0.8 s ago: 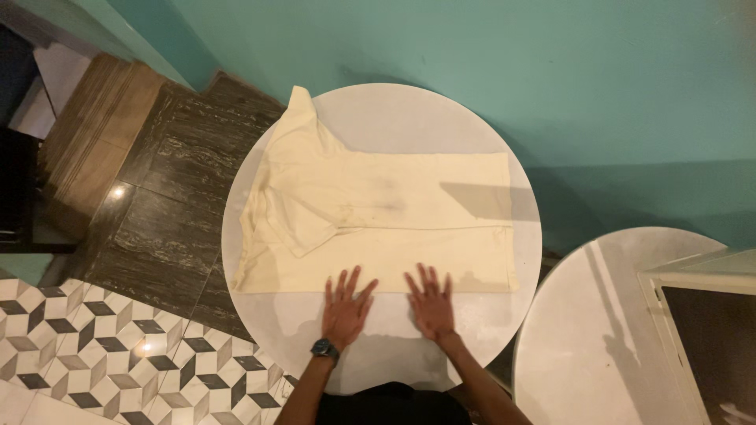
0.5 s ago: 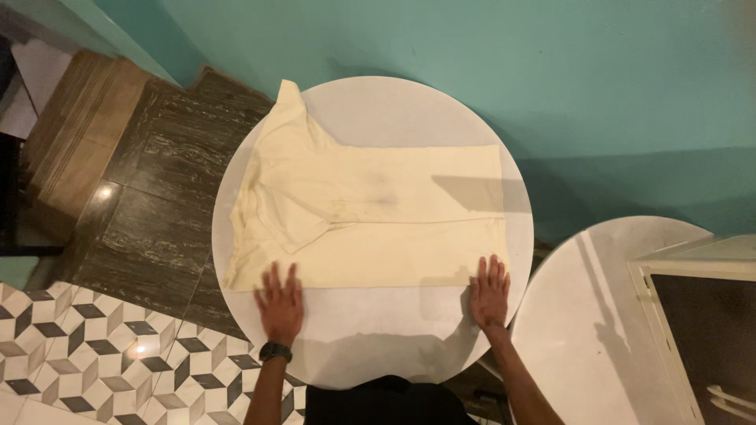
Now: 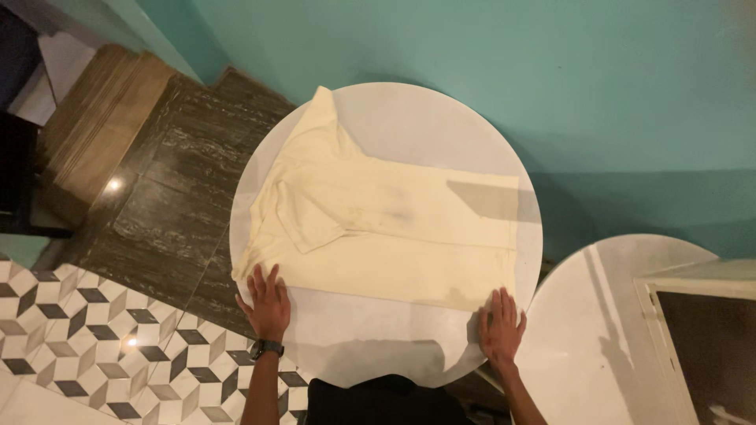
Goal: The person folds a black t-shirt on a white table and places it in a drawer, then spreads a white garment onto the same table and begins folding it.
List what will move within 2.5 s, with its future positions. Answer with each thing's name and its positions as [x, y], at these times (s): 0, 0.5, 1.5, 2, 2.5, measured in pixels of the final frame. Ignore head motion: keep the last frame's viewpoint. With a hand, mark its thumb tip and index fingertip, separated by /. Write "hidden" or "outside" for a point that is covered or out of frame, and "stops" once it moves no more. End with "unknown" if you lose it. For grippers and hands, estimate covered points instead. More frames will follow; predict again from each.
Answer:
left hand: [283, 284]/[275, 266] [278, 286]/[260, 271] [242, 291]/[235, 279] [230, 284]/[226, 286] [222, 285]/[218, 286]
right hand: [483, 310]/[496, 290] [401, 288]/[406, 265] [318, 189]/[332, 166] [301, 182]/[315, 175] [293, 172]/[309, 165]

